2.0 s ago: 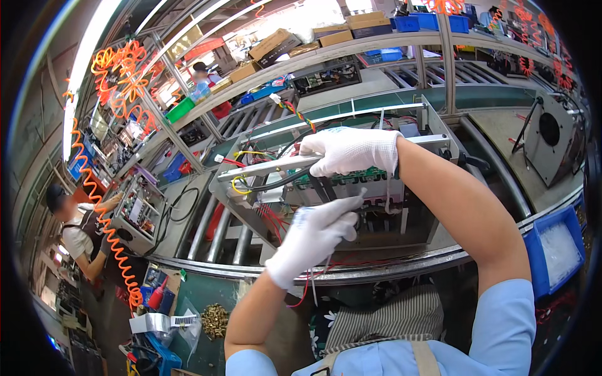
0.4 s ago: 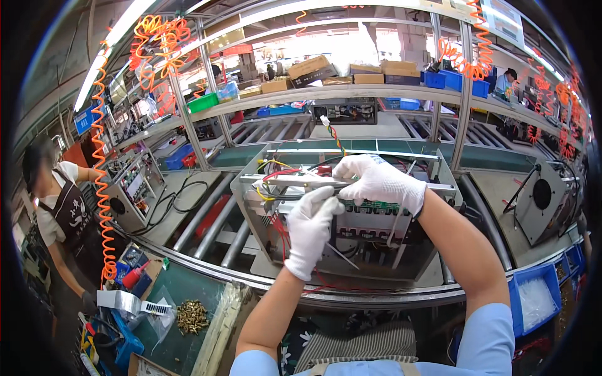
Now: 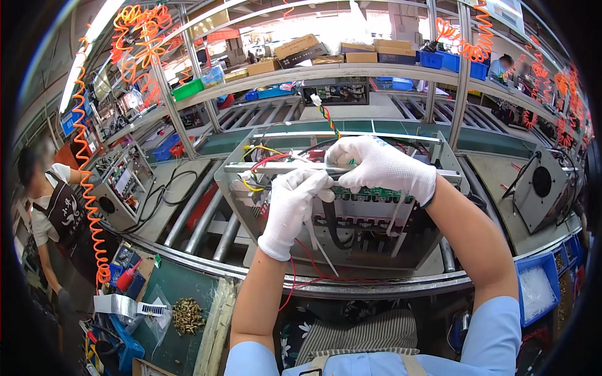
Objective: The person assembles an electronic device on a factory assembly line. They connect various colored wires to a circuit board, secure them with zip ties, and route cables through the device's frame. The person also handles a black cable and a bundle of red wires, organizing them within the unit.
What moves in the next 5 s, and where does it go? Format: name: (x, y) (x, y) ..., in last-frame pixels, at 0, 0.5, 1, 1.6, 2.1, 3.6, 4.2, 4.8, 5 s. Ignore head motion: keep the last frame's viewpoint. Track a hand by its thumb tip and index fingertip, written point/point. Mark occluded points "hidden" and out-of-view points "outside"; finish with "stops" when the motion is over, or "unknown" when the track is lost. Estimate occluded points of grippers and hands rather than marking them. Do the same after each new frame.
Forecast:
thick black cable: (335, 177) (334, 178) (326, 170) (326, 187) (297, 181) stops
white zip tie: (330, 176) (329, 158) (328, 161) (327, 170) (325, 177) stops
white zip tie: hidden hidden hidden hidden hidden (226, 141) (240, 143) stops
short red wire with white connector: (270, 159) (270, 159) (270, 159) (270, 159) (270, 159) (270, 159) (254, 159) stops
left hand: (321, 172)/(330, 179) (329, 160)/(327, 173) (318, 172)/(321, 168) (321, 193)/(325, 195) (313, 268)/(328, 252) (228, 146)/(235, 145) (241, 148)/(239, 148) stops
right hand: (344, 184)/(333, 166) (344, 182)/(332, 169) (340, 184)/(333, 170) (335, 176)/(337, 166) (329, 319)/(320, 322) (274, 146)/(283, 145) (287, 164)/(287, 160) (286, 161)/(285, 157) (295, 161)/(288, 160)

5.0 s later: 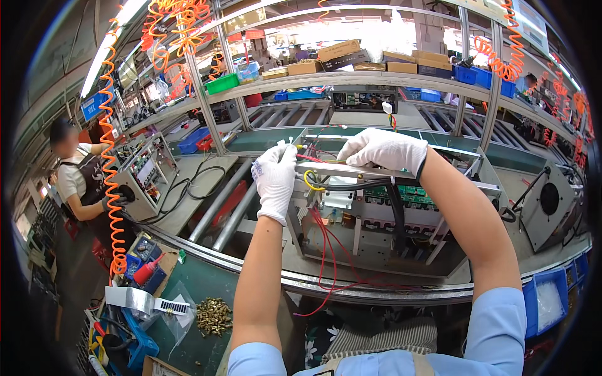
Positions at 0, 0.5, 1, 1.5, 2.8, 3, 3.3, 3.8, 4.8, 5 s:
thick black cable: (353, 187) (331, 189) (331, 182) (337, 177) (341, 175) (343, 169) (349, 172) (350, 178) (361, 176) (359, 177)
white zip tie: (290, 141) (291, 143) (259, 148) hidden (342, 180) (344, 177) (350, 179) (348, 186) (350, 163) (352, 159)
left hand: (291, 147)/(288, 149) (291, 149)/(288, 152) (272, 156)/(270, 149) (327, 147)/(323, 148) (345, 180)/(353, 183) (347, 178)/(354, 177) (356, 179)/(362, 179) (346, 190)/(349, 189) (354, 162)/(355, 170) (352, 160)/(348, 163)
right hand: (351, 166)/(341, 164) (341, 192)/(340, 169) (342, 189)/(344, 170) (340, 188)/(342, 169) (348, 183)/(346, 175) (351, 183)/(340, 159) (357, 186)/(349, 176) (353, 190)/(351, 170) (356, 187)/(355, 178) (359, 186)/(358, 178)

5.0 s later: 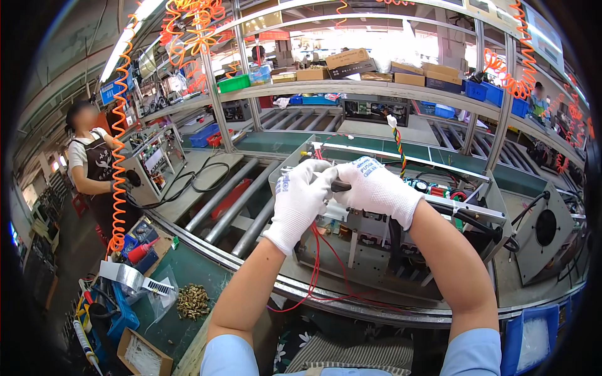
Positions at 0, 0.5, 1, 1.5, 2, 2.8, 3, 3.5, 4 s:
thick black cable: (341, 187) (340, 186) (346, 185) hidden hidden hidden hidden (357, 183) (357, 191)
white zip tie: (334, 167) (331, 184) hidden hidden hidden (361, 183) (360, 184) (358, 184) (351, 185)
left hand: (332, 169)/(329, 172) (310, 177)/(312, 171) (334, 182)/(335, 177) (322, 181)/(326, 169) (354, 183)/(344, 181) (349, 202)/(352, 176) (352, 185)/(364, 180) (352, 189)/(363, 198) (348, 198)/(356, 204)
right hand: (339, 196)/(341, 188) (342, 199)/(341, 188) (339, 198)/(340, 187) (349, 208)/(341, 171) (385, 194)/(371, 172) (370, 195)/(355, 166) (365, 194)/(354, 168) (369, 196)/(359, 169) (367, 202)/(363, 181)

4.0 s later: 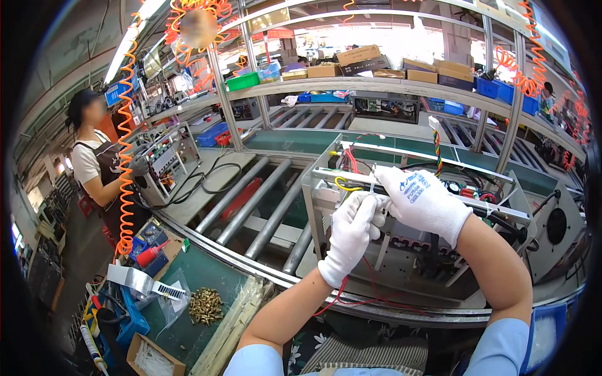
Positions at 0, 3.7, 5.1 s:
thick black cable: (378, 191) hidden (402, 192)
white zip tie: (373, 184) hidden (373, 201)
left hand: (371, 198)/(379, 204) (238, 368)/(220, 343) (370, 257)/(369, 252)

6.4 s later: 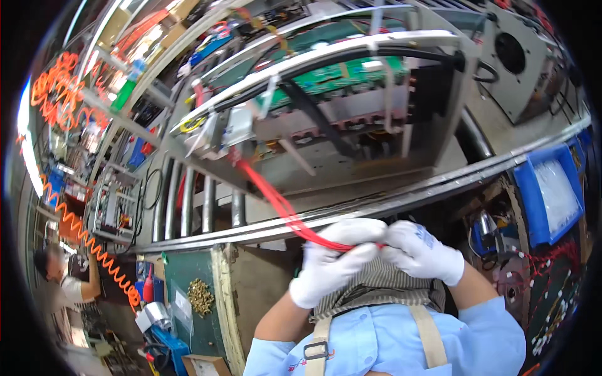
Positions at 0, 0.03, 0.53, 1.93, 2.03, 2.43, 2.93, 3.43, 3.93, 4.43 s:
bundle of long red wires: (292, 218) (291, 220) (297, 213) (279, 179) (278, 179) (281, 180) (275, 187) (280, 186) (276, 181) (282, 180)
left hand: (373, 251)/(378, 236) (380, 255)/(387, 239) (384, 255)/(388, 237) (326, 130)/(317, 119) (324, 125)/(316, 114) (319, 119)/(313, 109) (318, 123)/(312, 114) stops
right hand: (381, 253)/(375, 236) (380, 255)/(377, 243) (397, 248)/(395, 235) (425, 95)/(437, 76) (421, 96)/(431, 81) (424, 97)/(433, 87) (426, 102)/(434, 90) (431, 101)/(438, 96) (429, 103)/(437, 94) (428, 104)/(433, 95)

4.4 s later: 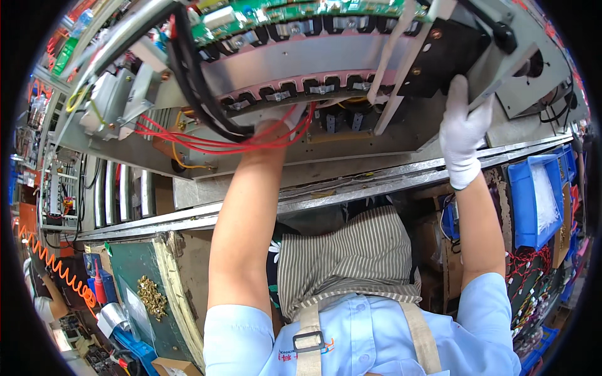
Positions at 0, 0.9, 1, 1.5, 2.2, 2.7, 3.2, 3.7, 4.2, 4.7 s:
bundle of long red wires: (235, 147) (202, 246) (208, 245) (239, 205) (246, 168) (241, 164) (245, 147) (246, 146) hidden hidden
left hand: (291, 73)/(285, 62) (323, 150)/(333, 136) (335, 167)/(336, 151) (308, 117)/(310, 107) (302, 89)/(297, 71) (307, 86)/(304, 67) (309, 81)/(300, 66) (309, 74)/(299, 58) unknown
right hand: (456, 76)/(461, 68) (344, 166)/(336, 172) (348, 162)/(342, 175) (370, 152)/(358, 145) (336, 133)/(330, 110) (446, 121)/(478, 103) (443, 114)/(478, 100) stops

